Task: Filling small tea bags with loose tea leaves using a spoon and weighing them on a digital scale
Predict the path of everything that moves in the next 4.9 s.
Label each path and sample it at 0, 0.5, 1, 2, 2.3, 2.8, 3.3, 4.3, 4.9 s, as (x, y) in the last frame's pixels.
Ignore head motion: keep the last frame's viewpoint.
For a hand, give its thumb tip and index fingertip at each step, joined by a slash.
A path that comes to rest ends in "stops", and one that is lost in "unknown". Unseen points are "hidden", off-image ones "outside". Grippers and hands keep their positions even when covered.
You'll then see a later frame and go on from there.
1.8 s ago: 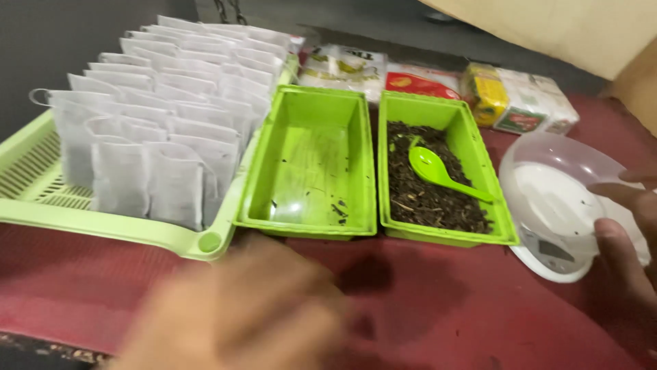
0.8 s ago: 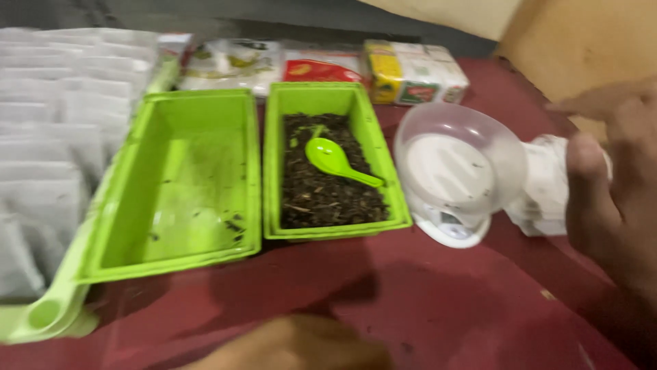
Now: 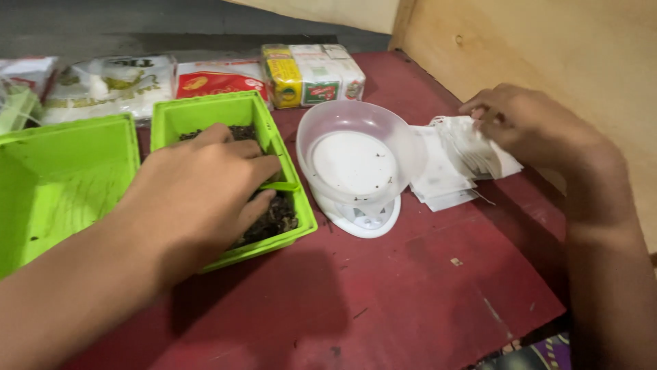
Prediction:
green plastic spoon: (275, 186) (275, 186) (275, 186) (275, 186) (218, 176) (226, 160) (223, 148) (232, 138) (234, 144)
white drawstring tea bag: hidden hidden (501, 101) (163, 145) (128, 131) (129, 170) (153, 216) (168, 158) (169, 153)
left hand: (270, 199)/(259, 185) (265, 192)/(247, 200) (291, 193)/(266, 210) (147, 166)/(137, 179) (110, 120)/(80, 98) (116, 136)/(118, 133) (149, 174)/(139, 176) (160, 129)/(163, 121) (159, 123)/(141, 140)
right hand: (484, 123)/(466, 113) (492, 147)/(479, 138) (524, 95)/(518, 101) (252, 139)/(247, 124) (260, 168)/(253, 174) (262, 167)/(243, 134) (263, 145)/(285, 151) (264, 125)/(251, 128) (258, 125)/(247, 129)

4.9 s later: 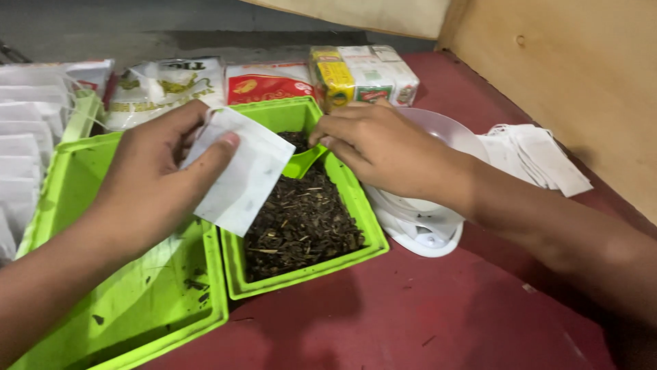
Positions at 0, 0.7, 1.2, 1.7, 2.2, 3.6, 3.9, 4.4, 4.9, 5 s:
green plastic spoon: (304, 161) (302, 162) (307, 171) (316, 173) (320, 166) (307, 110) (302, 88) (287, 95) stops
white drawstring tea bag: (240, 171) (242, 162) (172, 126) (210, 143) (221, 154) (229, 190) (239, 182) stops
left hand: (233, 139)/(214, 158) (233, 133)/(227, 145) (152, 81)/(163, 118) (194, 120)/(203, 115) (238, 133)/(191, 150) (249, 165)/(212, 165) (239, 147)/(246, 153) (256, 183)/(236, 155) stops
right hand: (328, 141)/(313, 144) (328, 143)/(324, 147) (336, 138)/(327, 149) (340, 132)/(330, 150) (351, 115)/(336, 132) (326, 44)/(323, 63) (332, 18)/(323, 40) (314, 23)/(309, 43) (320, 15)/(311, 37) (317, 12)/(313, 37)

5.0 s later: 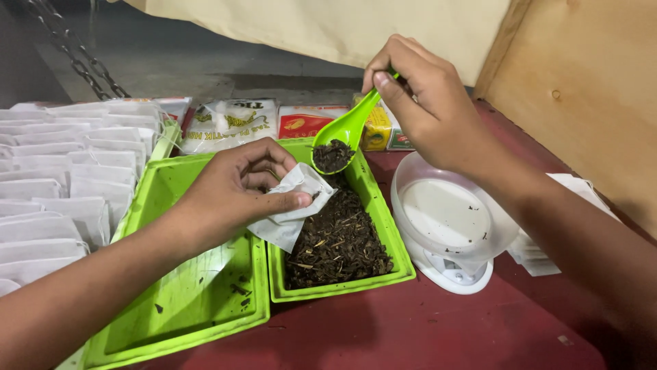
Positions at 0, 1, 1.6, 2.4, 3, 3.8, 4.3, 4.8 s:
green plastic spoon: (345, 132) (329, 136) (326, 130) (315, 136) (337, 160) (354, 188) (351, 189) (346, 190)
white drawstring tea bag: (294, 207) (292, 209) (292, 201) (287, 191) (268, 167) (279, 173) (284, 180) (277, 171)
left hand: (307, 201)/(293, 177) (304, 188)/(295, 171) (299, 191)/(292, 153) (294, 180)/(288, 150) (265, 150)/(252, 148) (288, 173)/(277, 145) (286, 167)/(275, 163) (272, 147)/(273, 152)
right hand: (376, 75)/(370, 92) (357, 82)/(353, 99) (364, 82)/(360, 96) (342, 127)/(351, 112) (356, 159)/(354, 150) (381, 164)/(356, 160) (359, 170)/(365, 163) (361, 175)/(364, 172)

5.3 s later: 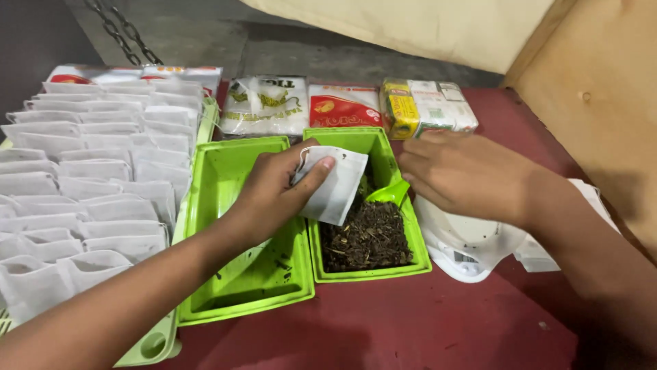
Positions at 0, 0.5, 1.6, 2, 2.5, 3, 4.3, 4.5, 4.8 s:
green plastic spoon: (393, 192) (395, 157) (403, 151) (397, 148) (399, 153) (400, 152) (377, 129) (378, 127) (379, 135)
white drawstring tea bag: (332, 185) (329, 184) (350, 217) (351, 214) (346, 214) (349, 214) (351, 187) (348, 183) (345, 184)
left hand: (331, 163)/(322, 178) (326, 159)/(316, 182) (361, 206)/(330, 209) (361, 199)/(356, 210) (363, 209)/(342, 211) (364, 201)/(316, 205) (355, 186)/(358, 158) (351, 178)/(356, 153) (346, 173)/(348, 151)
right hand: (403, 180)/(408, 171) (430, 122)/(418, 135) (437, 113)/(437, 130) (425, 112)/(425, 128) (428, 114)/(436, 131) (427, 116)/(430, 132) (392, 115)/(385, 103) (392, 122)/(390, 106) (394, 129)/(393, 109)

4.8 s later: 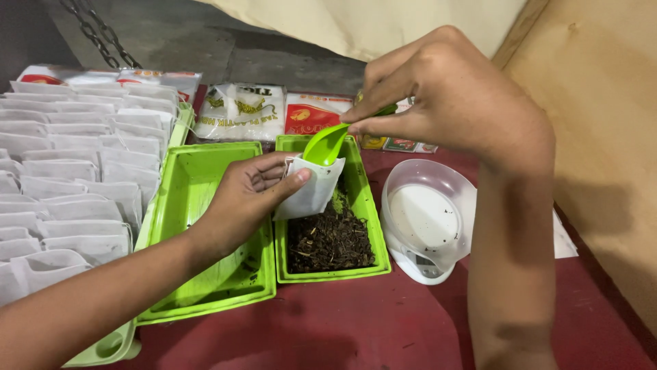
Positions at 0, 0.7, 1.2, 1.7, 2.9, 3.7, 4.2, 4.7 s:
green plastic spoon: (331, 142) (343, 196) (341, 217) (384, 174) (351, 152) (343, 143) (322, 134) (351, 111)
white drawstring tea bag: (308, 188) (284, 168) (270, 172) (298, 179) (314, 206) (309, 198) (307, 175) (299, 180)
left hand: (307, 178)/(312, 157) (270, 139)/(276, 148) (239, 137)/(291, 160) (306, 176)/(304, 158) (327, 208)/(318, 198) (319, 185)/(318, 185) (312, 176)/(311, 147) (303, 169)/(285, 162)
right hand: (344, 137)/(344, 119) (353, 174)/(348, 174) (361, 182)/(345, 201) (414, 138)/(399, 151) (386, 111)/(369, 117) (365, 104)/(361, 109) (345, 117)/(337, 109) (378, 95)/(379, 90)

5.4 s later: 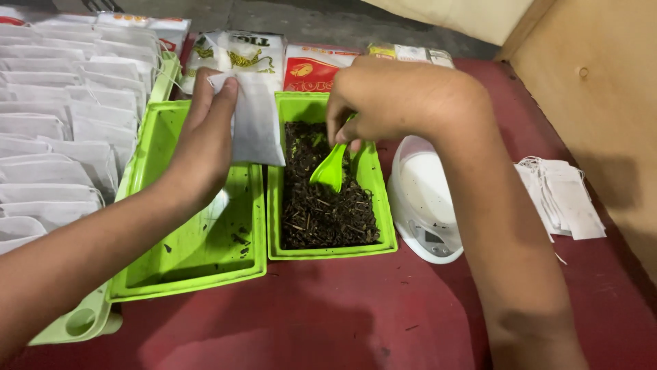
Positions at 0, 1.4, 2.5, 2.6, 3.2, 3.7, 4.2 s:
green plastic spoon: (331, 168) (300, 179) (340, 185) (337, 176) (324, 175) (336, 172) (393, 99)
white drawstring tea bag: (253, 119) (253, 98) (249, 92) (253, 94) (256, 100) (275, 103) (289, 115)
left hand: (226, 83)/(212, 76) (257, 101)/(257, 93) (280, 122)/(273, 104) (282, 124)/(272, 106) (286, 137)/(278, 119) (288, 137)/(280, 110) (289, 150)/(294, 99)
right hand: (356, 134)/(337, 149) (361, 142)/(379, 170) (391, 143)/(377, 134) (377, 130)/(371, 124) (359, 129)/(338, 153) (363, 133)/(349, 148) (430, 60)/(413, 67)

